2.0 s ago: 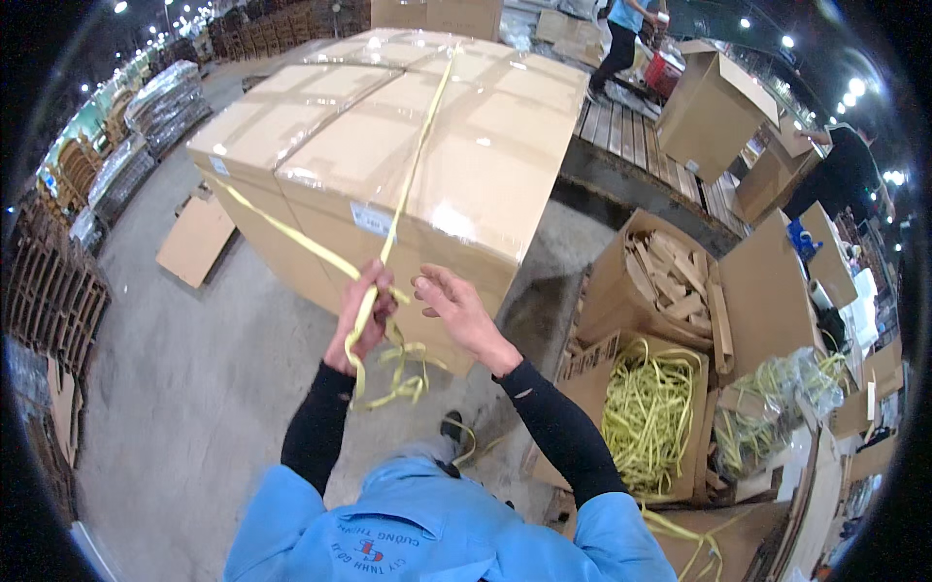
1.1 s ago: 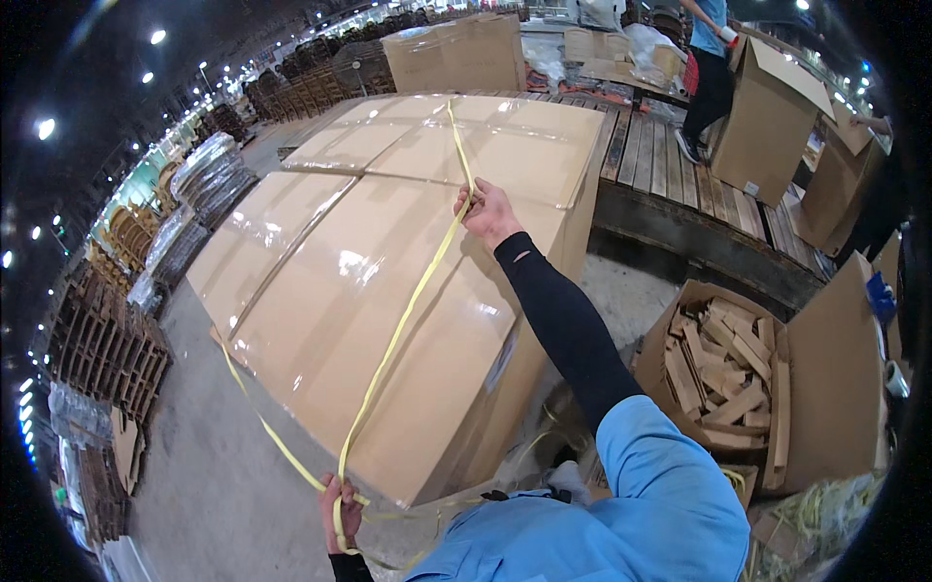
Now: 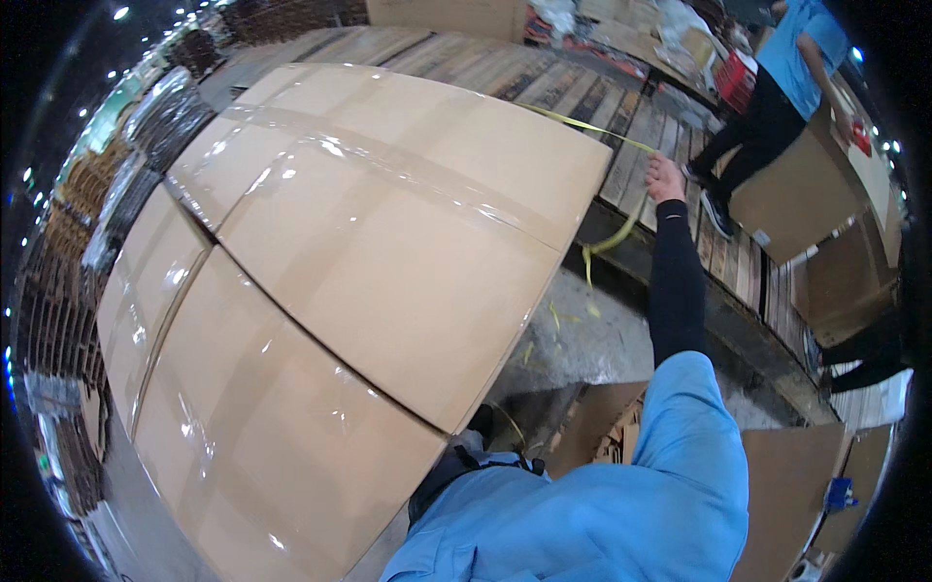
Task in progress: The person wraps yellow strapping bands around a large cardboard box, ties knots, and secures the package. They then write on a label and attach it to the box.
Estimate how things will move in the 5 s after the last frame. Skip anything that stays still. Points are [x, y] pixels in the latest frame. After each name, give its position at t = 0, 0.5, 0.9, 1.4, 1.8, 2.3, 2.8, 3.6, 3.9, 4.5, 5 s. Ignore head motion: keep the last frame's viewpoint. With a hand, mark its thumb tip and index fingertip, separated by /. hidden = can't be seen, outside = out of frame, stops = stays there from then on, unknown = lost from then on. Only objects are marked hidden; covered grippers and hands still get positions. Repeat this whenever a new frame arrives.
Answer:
yellow strapping band: [626, 141] [627, 284] [606, 425] outside outside outside outside [309, 581] outside outside outside
left hand: [226, 535]/[230, 523] [226, 519]/[233, 506] [227, 566]/[234, 552] [232, 576]/[240, 564] outside outside outside outside outside [241, 528]/[248, 522] unknown
right hand: [655, 150]/[650, 154] [638, 307]/[627, 314] [598, 433]/[587, 438] [541, 562]/[529, 563] [507, 575]/[498, 575] outside outside outside outside outside outside

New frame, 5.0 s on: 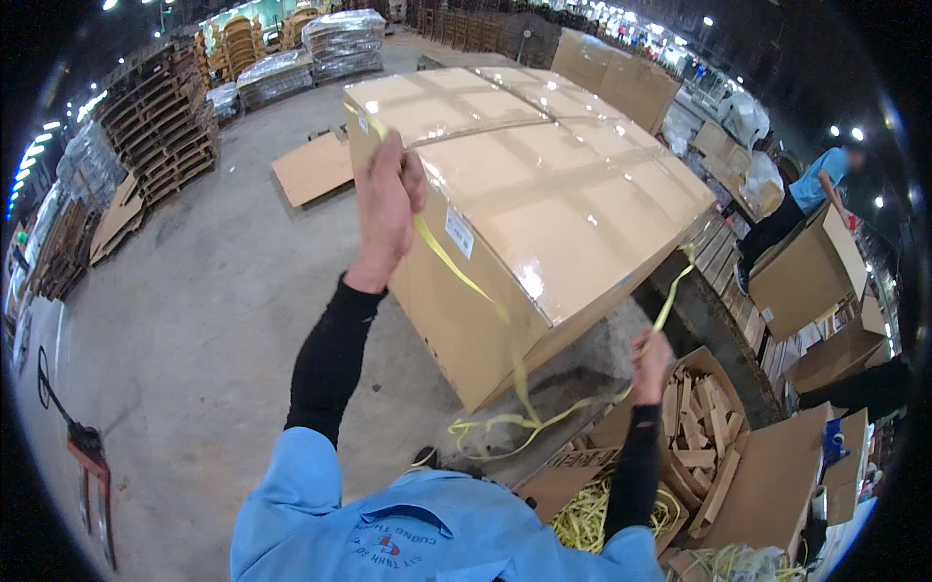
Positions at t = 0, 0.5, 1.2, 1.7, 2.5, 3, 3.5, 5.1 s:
yellow strapping band: [454, 268] [354, 278] [521, 332] [524, 335] [519, 319] [534, 327] [540, 327] [595, 221]
left hand: [386, 133]/[404, 172] [331, 158]/[334, 189] [543, 344]/[519, 356] [524, 345]/[514, 350] [533, 350]/[544, 342] [552, 407]/[552, 397] [528, 319]/[550, 325] [570, 194]/[569, 198]
right hand: [655, 331]/[644, 330] [705, 358]/[692, 349] [511, 369]/[520, 365] [502, 386]/[515, 372] [521, 335]/[543, 343] [535, 334]/[543, 346] [537, 332]/[544, 341] [628, 248]/[629, 258]

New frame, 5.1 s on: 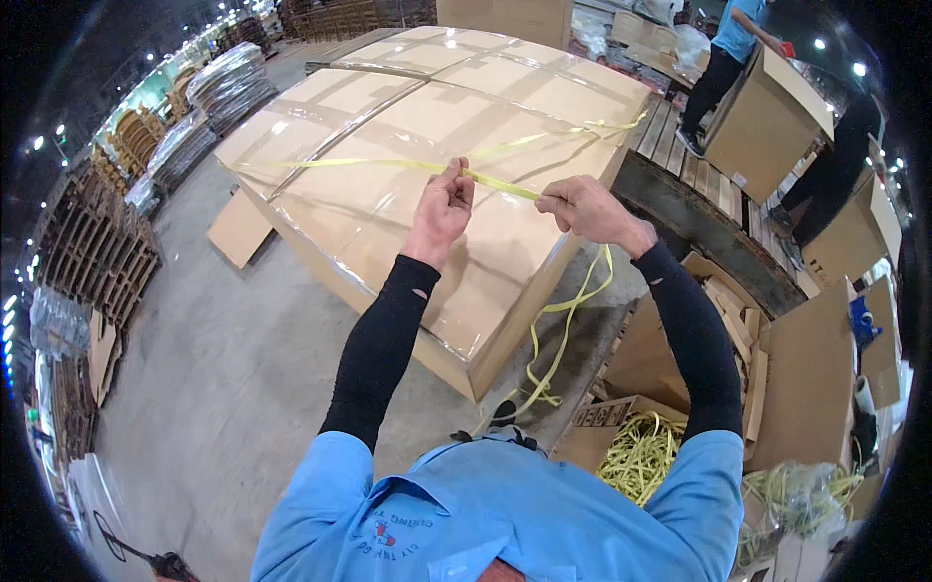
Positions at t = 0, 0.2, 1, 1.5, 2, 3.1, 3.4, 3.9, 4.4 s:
yellow strapping band: [491, 182] [490, 172] [492, 170] [500, 180] [390, 190] [448, 150] [455, 154] [457, 174] [476, 220]
left hand: [450, 161]/[453, 165] [453, 158]/[448, 162] [476, 173]/[470, 183] [484, 179]/[482, 188] [480, 182]/[477, 191] [436, 155]/[423, 159] [443, 160]/[430, 159] [449, 173]/[438, 173] [462, 241]/[461, 231]
right hand: [541, 203]/[550, 212] [575, 196]/[584, 200] [583, 131]/[578, 129] [644, 170]/[637, 164] [411, 178]/[400, 183] [450, 160]/[454, 156] [464, 159]/[468, 156] [488, 239]/[491, 237] [505, 281]/[508, 279]

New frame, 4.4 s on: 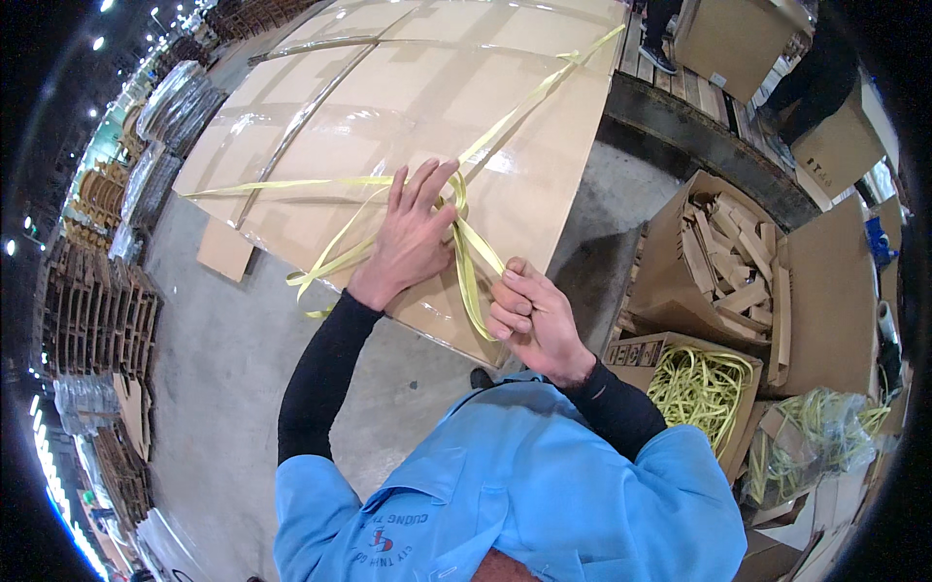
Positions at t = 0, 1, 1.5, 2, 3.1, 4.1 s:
yellow strapping band: [460, 204] [485, 332] [500, 343] [498, 339] [506, 398] [510, 386]
left hand: [451, 226]/[447, 217] [472, 278]/[473, 274] [469, 317]/[466, 286] [474, 350]/[469, 298] [476, 348]/[463, 338] [475, 369]/[466, 360]
right hand: [510, 271]/[513, 269] [560, 475]/[558, 479] [555, 450]/[558, 456] [564, 446]/[567, 453] [563, 503]/[567, 500] [583, 479]/[579, 481]

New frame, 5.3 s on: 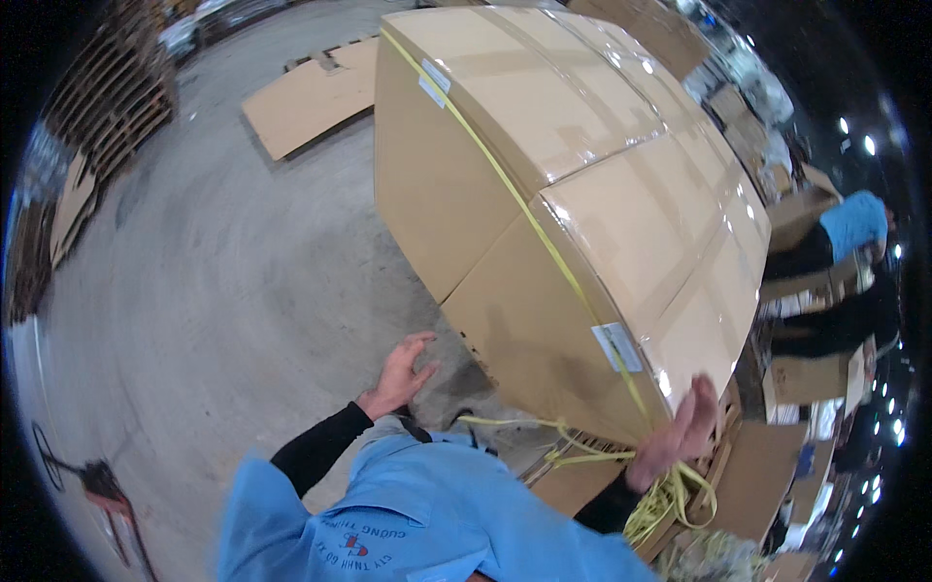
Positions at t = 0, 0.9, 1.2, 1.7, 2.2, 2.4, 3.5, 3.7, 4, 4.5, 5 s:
yellow strapping band: [582, 298] [582, 298] [582, 298] [582, 298] [582, 298] [582, 298] [582, 298] [582, 298] [582, 298] [582, 298] [414, 37]
left hand: [435, 366]/[432, 342] [296, 258]/[298, 243] [345, 221]/[348, 201] [495, 231]/[473, 218] [544, 227]/[519, 226] [543, 224]/[515, 222] [509, 197]/[497, 192] [451, 151]/[442, 137] [394, 82]/[381, 63] [372, 35]/[387, 35] [374, 58]/[376, 44]
right hand: [690, 398]/[703, 385] [533, 216]/[571, 182] [543, 227]/[567, 188] [619, 185]/[635, 178] [619, 184]/[635, 177] [617, 182]/[634, 173] [639, 177]/[648, 172] [644, 182]/[654, 180] [651, 190]/[659, 191] [573, 115]/[591, 112] [366, 66]/[377, 53]

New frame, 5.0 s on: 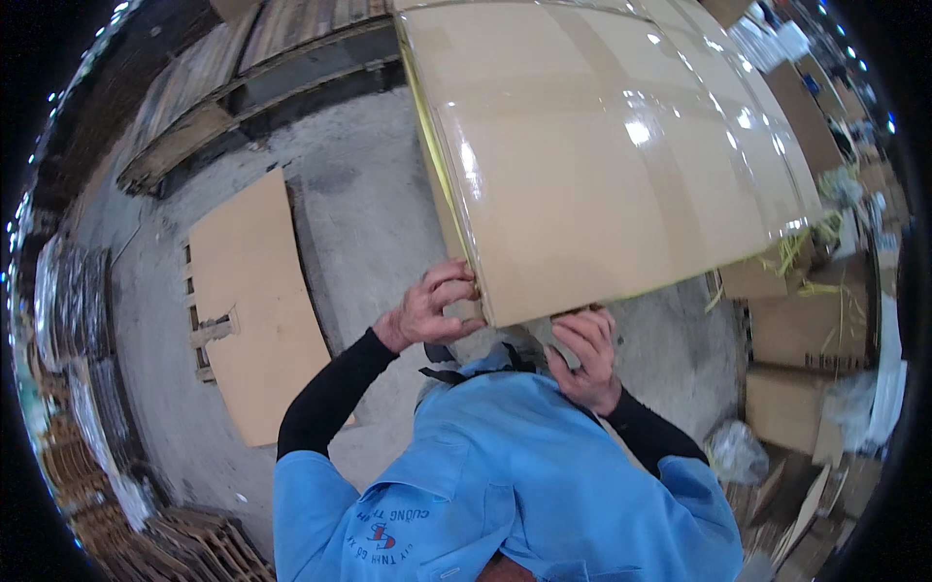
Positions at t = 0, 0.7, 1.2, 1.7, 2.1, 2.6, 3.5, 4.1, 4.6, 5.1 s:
yellow strapping band: [460, 240] [499, 311] [499, 317] [511, 316] [520, 318] [519, 313] [516, 306] [500, 322] [616, 305] [821, 225]
left hand: [480, 322]/[473, 318] [483, 306]/[456, 301] [469, 281]/[457, 285] [472, 284]/[463, 282] [477, 288]/[471, 284] [479, 285]/[472, 282] [500, 316]/[479, 292] [482, 319]/[479, 301] [476, 319]/[460, 307] [395, 245]/[381, 242]
right hand: [550, 348]/[555, 331] [538, 331]/[538, 325] [531, 328]/[536, 328] [541, 324]/[548, 323] [545, 332]/[548, 323] [537, 334]/[548, 326] [536, 328]/[549, 317] [516, 338]/[520, 326] [524, 346]/[524, 335] [671, 253]/[678, 236]

